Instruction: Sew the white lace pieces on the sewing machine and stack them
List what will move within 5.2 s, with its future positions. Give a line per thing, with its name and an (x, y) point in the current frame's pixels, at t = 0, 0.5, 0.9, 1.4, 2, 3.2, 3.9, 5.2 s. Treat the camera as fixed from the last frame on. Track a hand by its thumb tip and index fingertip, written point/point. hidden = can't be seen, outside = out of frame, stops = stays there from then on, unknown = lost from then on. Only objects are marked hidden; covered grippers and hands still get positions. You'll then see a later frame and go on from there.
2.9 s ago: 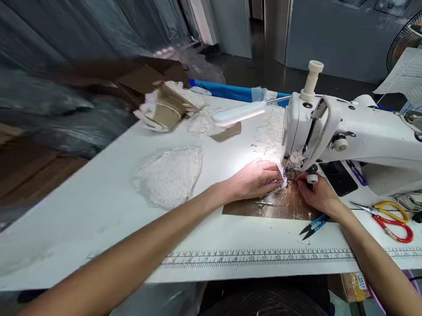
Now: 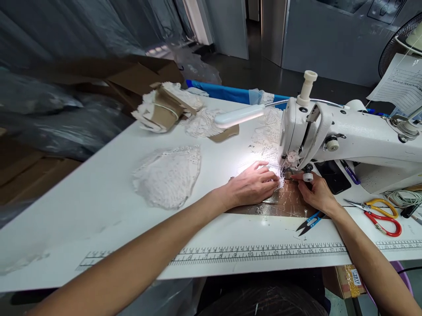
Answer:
white lace piece: (273, 170) (273, 171) (271, 169) (268, 165) (266, 161) (265, 158) (265, 155) (258, 160)
left hand: (277, 184)/(276, 187) (278, 184)/(276, 187) (277, 184)/(275, 188) (275, 186)/(274, 189) (274, 182)/(269, 185) (273, 183)/(268, 183) (272, 178)/(275, 176) (168, 182)/(168, 188)
right hand: (300, 181)/(291, 186) (297, 183)/(286, 182) (288, 192)/(278, 184) stops

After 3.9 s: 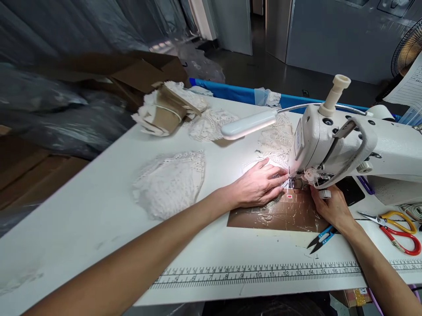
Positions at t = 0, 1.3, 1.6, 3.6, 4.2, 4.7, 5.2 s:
white lace piece: (276, 164) (268, 169) (268, 169) hidden (283, 164) stops
white lace piece: (170, 183) (178, 184) (230, 230) (273, 209) (275, 215) (271, 215) (272, 220)
left hand: (282, 187)/(284, 184) (172, 195)/(172, 199) (224, 228)/(223, 220) unknown

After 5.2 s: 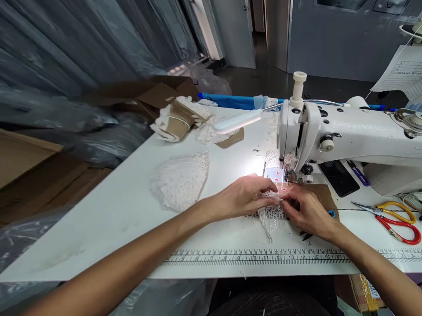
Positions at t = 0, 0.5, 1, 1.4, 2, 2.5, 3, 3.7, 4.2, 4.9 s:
white lace piece: (267, 211) (255, 202) (268, 194) stops
left hand: (278, 197)/(274, 196) (276, 181)/(270, 187) (273, 206)/(269, 207) (269, 192)/(270, 195) (275, 200)/(275, 204) (273, 196)/(276, 199) (273, 199)/(278, 201) (277, 203)/(281, 202) (277, 202)/(275, 198) (277, 201)/(277, 193)
right hand: (281, 201)/(277, 205) (269, 199)/(274, 193) (293, 193)/(293, 198) (291, 211)/(279, 205) (292, 202)/(278, 198) (290, 213)/(278, 211) (289, 211)/(278, 213) (295, 207)/(279, 206) (291, 209)/(279, 203) (293, 208)/(279, 203)

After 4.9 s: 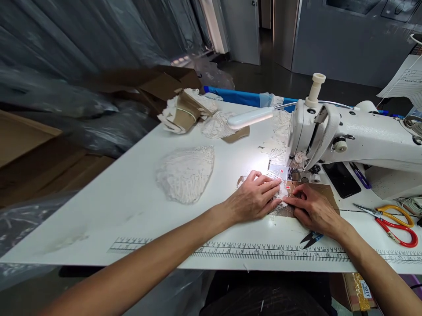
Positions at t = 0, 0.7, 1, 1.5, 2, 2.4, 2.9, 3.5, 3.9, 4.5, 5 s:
white lace piece: (273, 190) (273, 191) (275, 192) (276, 187) (276, 186) (277, 186) (277, 184) (277, 181) stops
left hand: (282, 198)/(281, 191) (282, 200)/(281, 189) (281, 198)/(283, 189) (281, 190)/(283, 183) (280, 187)/(284, 182) stops
right hand: (296, 206)/(282, 200) (295, 207)/(282, 200) (294, 207)/(282, 200) (292, 205)/(281, 194) (292, 203)/(281, 191) stops

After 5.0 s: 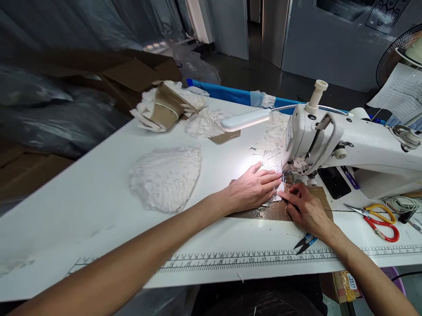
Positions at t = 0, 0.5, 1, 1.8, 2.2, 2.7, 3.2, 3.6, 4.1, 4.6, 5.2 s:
white lace piece: (272, 182) (273, 182) (272, 180) (273, 175) stops
blue thread snips: (307, 242) (307, 242) (307, 242) (307, 242) (307, 242) (307, 242) (307, 242) (307, 242) (307, 242) (307, 242) (309, 231)
left hand: (276, 190)/(281, 185) (276, 189)/(276, 192) (277, 188)/(275, 188) (279, 190)/(278, 187) (277, 173)/(270, 181) (278, 184)/(277, 187) (282, 182)/(279, 186) (279, 187)/(277, 190) (282, 187)/(279, 190) (280, 190)/(278, 193) (276, 183)/(278, 189)
right hand: (289, 202)/(277, 193) (289, 202)/(278, 194) (289, 200)/(278, 190) (302, 192)/(296, 195) (287, 196)/(281, 190) (292, 193)/(283, 188) (286, 197)/(279, 190) (288, 200)/(279, 192) (287, 200)/(279, 193) (291, 195)/(282, 187) (318, 228)/(309, 223)

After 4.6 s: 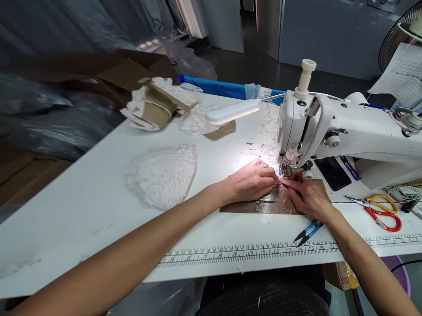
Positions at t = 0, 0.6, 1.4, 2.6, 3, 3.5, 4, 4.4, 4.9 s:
blue thread snips: (309, 232) (308, 223) hidden (286, 179) (312, 194) (318, 191) (324, 189) stops
left hand: (277, 184)/(275, 187) (272, 177)/(275, 183) (276, 173)/(276, 168) (275, 175)/(279, 168) (267, 169)/(268, 170) (275, 171)/(275, 173) (277, 171)/(273, 178) (279, 170)/(274, 175) (269, 201)/(267, 204)
right hand: (289, 188)/(280, 181) (316, 221)/(307, 216) (286, 177)/(294, 179) (273, 179)/(282, 179) (307, 194)/(307, 192) (292, 180)/(290, 181) stops

